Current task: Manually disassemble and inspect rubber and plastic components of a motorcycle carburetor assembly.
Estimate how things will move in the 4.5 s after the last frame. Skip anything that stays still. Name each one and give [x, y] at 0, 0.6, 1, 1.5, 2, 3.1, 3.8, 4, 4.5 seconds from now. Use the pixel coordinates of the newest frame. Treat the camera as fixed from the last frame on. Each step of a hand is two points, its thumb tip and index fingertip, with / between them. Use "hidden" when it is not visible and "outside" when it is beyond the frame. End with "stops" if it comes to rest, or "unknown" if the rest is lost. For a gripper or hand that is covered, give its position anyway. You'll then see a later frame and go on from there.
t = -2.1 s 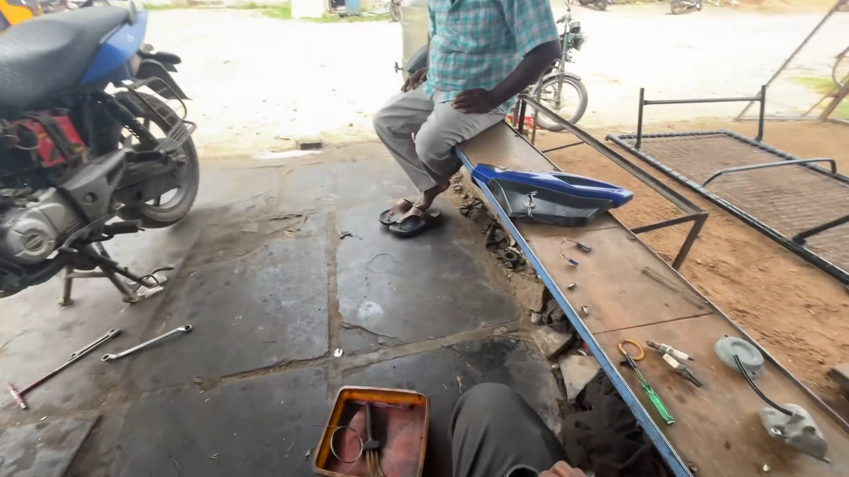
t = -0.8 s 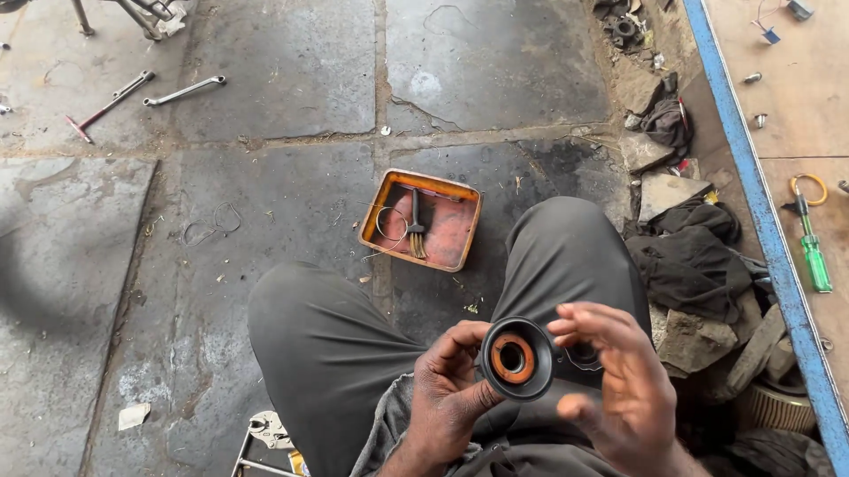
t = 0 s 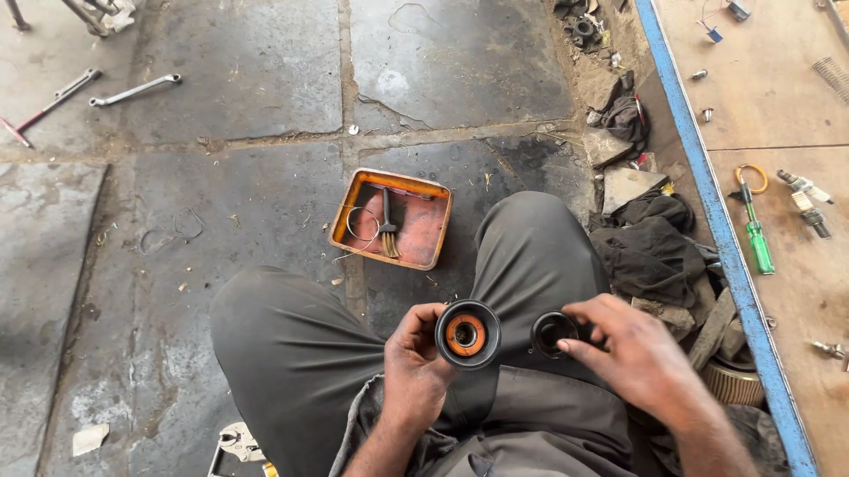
carburetor slide with orange ring and needle: [464, 335] [481, 344] [475, 343] [468, 327] [469, 341] [490, 332] [487, 342] [487, 344] [468, 341]
black rubber diaphragm: [467, 334] [484, 343] [479, 342] [470, 326] [467, 312] [497, 329] [503, 330] [506, 329] [583, 258]
black rubber diaphragm: [554, 335] [500, 342] [493, 344] [554, 325] [539, 373] stops
left hand: [476, 347]/[457, 314] [499, 357]/[474, 313] [502, 356]/[480, 318] [483, 348]/[465, 310] [451, 325]/[480, 319] [501, 357]/[487, 333] [509, 362]/[482, 338] [509, 367]/[485, 341] [489, 366]/[473, 318]
right hand: [563, 338]/[572, 293] [502, 331]/[516, 298] [494, 388]/[501, 339] [561, 369]/[567, 352] [532, 367]/[537, 322] [510, 337]/[513, 332] [517, 338]/[524, 333] [529, 328]/[524, 329] [606, 270]/[602, 262]

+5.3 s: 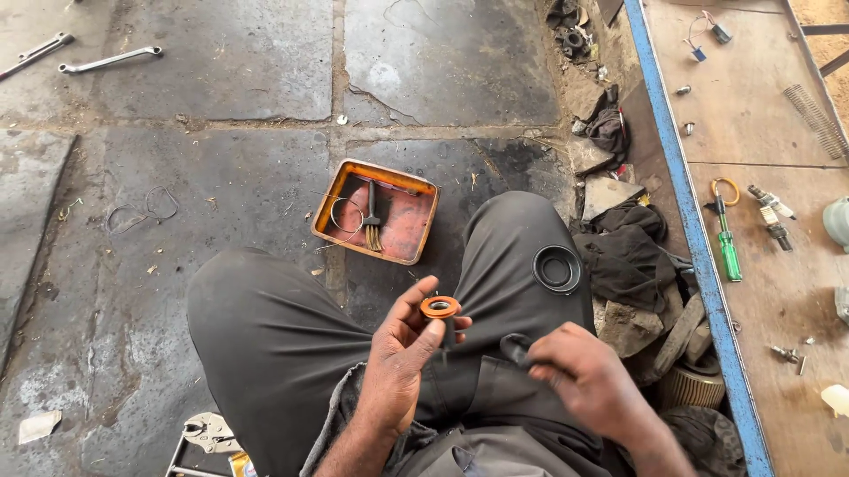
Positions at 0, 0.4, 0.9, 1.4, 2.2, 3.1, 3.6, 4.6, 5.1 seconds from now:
carburetor slide with orange ring and needle: [442, 319] [435, 321] [448, 332] [461, 347] [462, 349] [473, 336] [486, 332] [489, 337] [489, 341]
black rubber diaphragm: [519, 350] [506, 352] [486, 368] [473, 395] [459, 356] [469, 338] [494, 338] [481, 334] [484, 341]
left hand: [437, 320]/[436, 285] [410, 309]/[427, 315] [425, 315]/[453, 320] [452, 329]/[456, 333] [448, 309]/[447, 333] [450, 309]/[449, 334] [465, 334]/[469, 329] [477, 343]/[475, 327] [475, 357]/[473, 318]
right hand: [531, 379]/[530, 362] [539, 340]/[521, 330] [516, 363]/[506, 365] [497, 375]/[489, 370] [480, 334]/[472, 328] [477, 365]/[483, 311] [495, 372]/[497, 316] [477, 360]/[494, 315] [513, 363]/[518, 317]

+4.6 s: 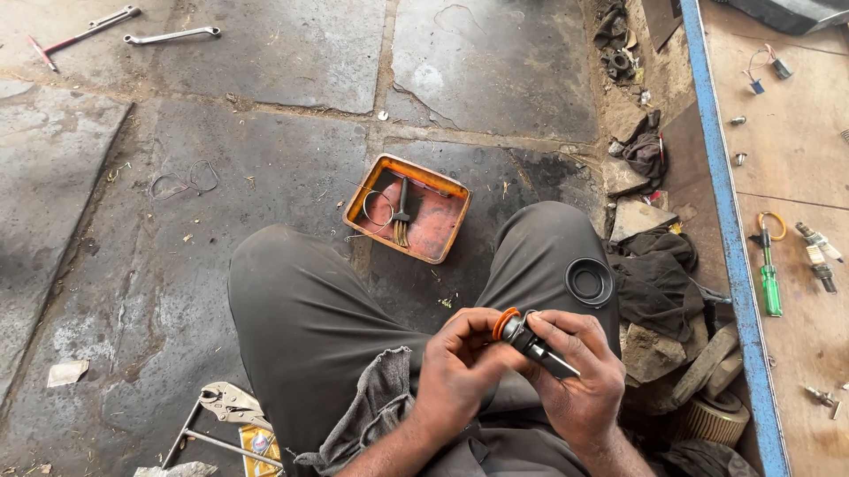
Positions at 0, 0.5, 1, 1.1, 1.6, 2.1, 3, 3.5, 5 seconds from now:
carburetor slide with orange ring and needle: [523, 339] [524, 343] [542, 382] [540, 383] [510, 374] [528, 393] [568, 451] [560, 450] [520, 381]
black rubber diaphragm: [521, 334] [524, 342] [540, 371] [541, 366] [518, 355] [513, 365] [572, 466] [572, 469] [506, 359]
left hand: [510, 344]/[508, 328] [509, 356]/[510, 318] [529, 388]/[529, 353] [525, 380]/[523, 348] [500, 352]/[489, 347] [514, 380]/[501, 360] [526, 476]/[533, 472] [518, 469]/[535, 465] [491, 364]/[468, 341]
right hand: [508, 360]/[531, 318] [545, 368]/[554, 323] [562, 374]/[570, 363] [558, 373]/[568, 361] [531, 369]/[532, 344] [544, 362]/[525, 355] [559, 462]/[585, 439] [568, 454]/[570, 425] [511, 397]/[529, 359]

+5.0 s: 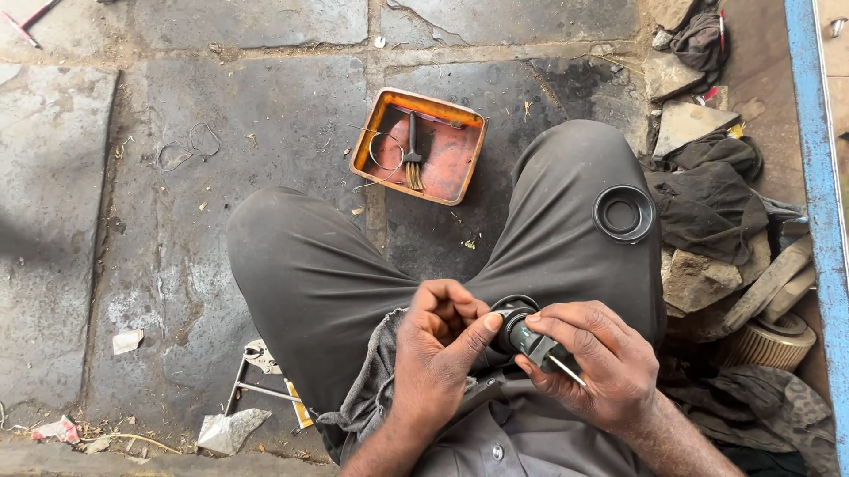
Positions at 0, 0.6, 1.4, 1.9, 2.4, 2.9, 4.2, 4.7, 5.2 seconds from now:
carburetor slide with orange ring and needle: [529, 341] [519, 350] [514, 391] [513, 396] [515, 411] [510, 418] [500, 460] [514, 466] [507, 432]
black rubber diaphragm: [513, 318] [505, 327] [498, 364] [496, 364] [498, 381] [494, 389] [492, 427] [508, 431] [502, 403]
left hand: [498, 323]/[472, 301] [495, 323]/[478, 302] [485, 359]/[484, 357] [473, 361]/[471, 360] [488, 381]/[490, 379] [491, 383]/[481, 387] [483, 426]/[456, 428] [498, 431]/[470, 429] [500, 418]/[479, 398]
right hand: [519, 359]/[537, 318] [512, 379]/[521, 333] [504, 407]/[509, 365] [507, 411]/[512, 371] [507, 431]/[510, 392] [512, 437]/[504, 400] [513, 455]/[504, 413] [531, 427]/[549, 425] [506, 394]/[524, 391]

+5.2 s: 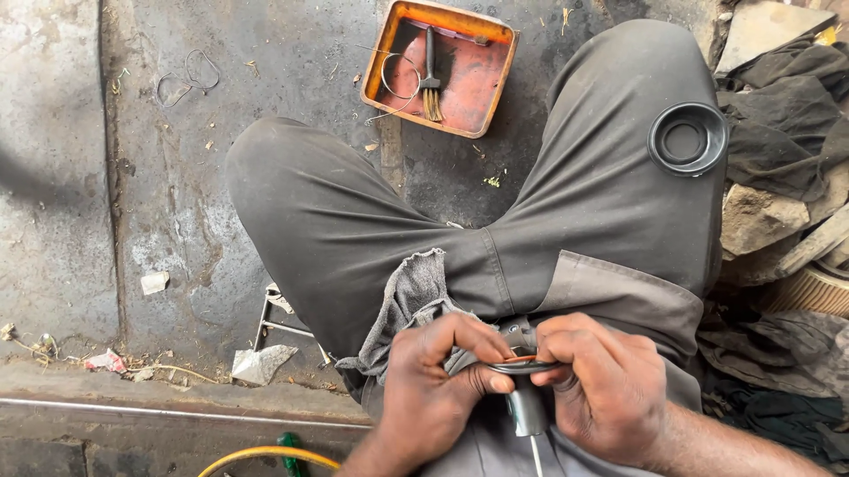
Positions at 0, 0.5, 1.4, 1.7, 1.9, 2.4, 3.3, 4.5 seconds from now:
carburetor slide with orange ring and needle: [527, 397] [533, 396] [515, 371] [512, 355] [532, 345] [517, 316] [514, 267] [527, 311]
black rubber diaphragm: [521, 367] [529, 367] [517, 333] [515, 321] [525, 321] [513, 289] [512, 264] [499, 288]
left hand: [519, 383]/[496, 361] [500, 360]/[494, 367] [483, 330]/[483, 336] [489, 313]/[476, 310] [519, 324]/[506, 305] [487, 291]/[471, 287] [499, 298]/[502, 274] [489, 308]/[490, 285]
right hand: [526, 358]/[547, 355] [554, 343]/[563, 351] [536, 344]/[545, 333] [526, 333]/[525, 315] [560, 319]/[546, 298] [529, 344]/[526, 255] [513, 296]/[499, 273] [533, 289]/[522, 336]

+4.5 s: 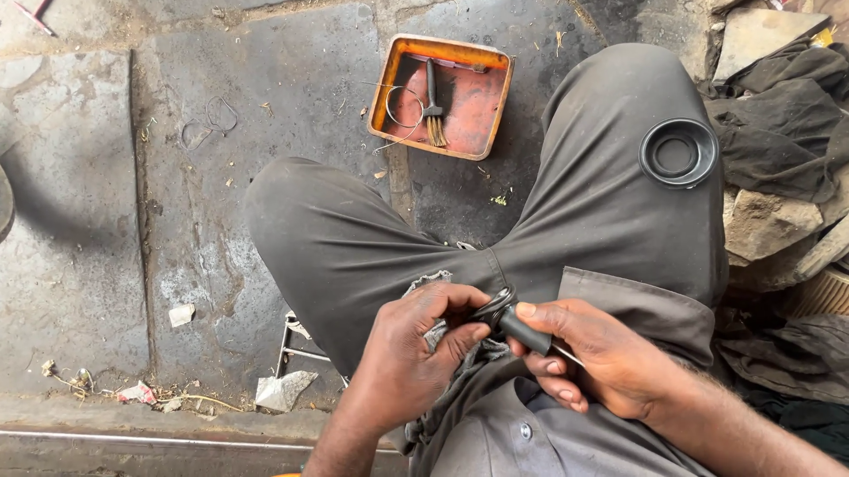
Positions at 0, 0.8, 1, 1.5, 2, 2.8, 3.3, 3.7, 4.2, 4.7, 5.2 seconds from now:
carburetor slide with orange ring and needle: [524, 330] [523, 319] [522, 325] [522, 312] [517, 307] [530, 290] [542, 295] [561, 297] [559, 312] [564, 321] [546, 331]
black rubber diaphragm: [495, 309] [492, 301] [487, 303] [488, 289] [484, 283] [490, 274] [519, 273] [529, 277] [523, 288] [543, 287] [519, 298]
left hand: [484, 329]/[484, 306] [483, 324]/[460, 324] [481, 329]/[465, 311] [504, 316]/[474, 313] [473, 296]/[458, 303] [497, 279]/[482, 277] [526, 299]/[512, 279] [524, 290]/[508, 288] [515, 296]/[500, 296] [529, 296]/[530, 294] [493, 301]/[494, 299]
right hand: [528, 308]/[521, 355] [530, 297]/[523, 346] [529, 294]/[517, 346] [532, 285]/[519, 335] [531, 279]/[515, 328] [521, 311]/[516, 244] [527, 300]/[535, 266] [528, 308]/[551, 273] [527, 317]/[553, 283] [530, 328]/[568, 296] [523, 330]/[555, 309]

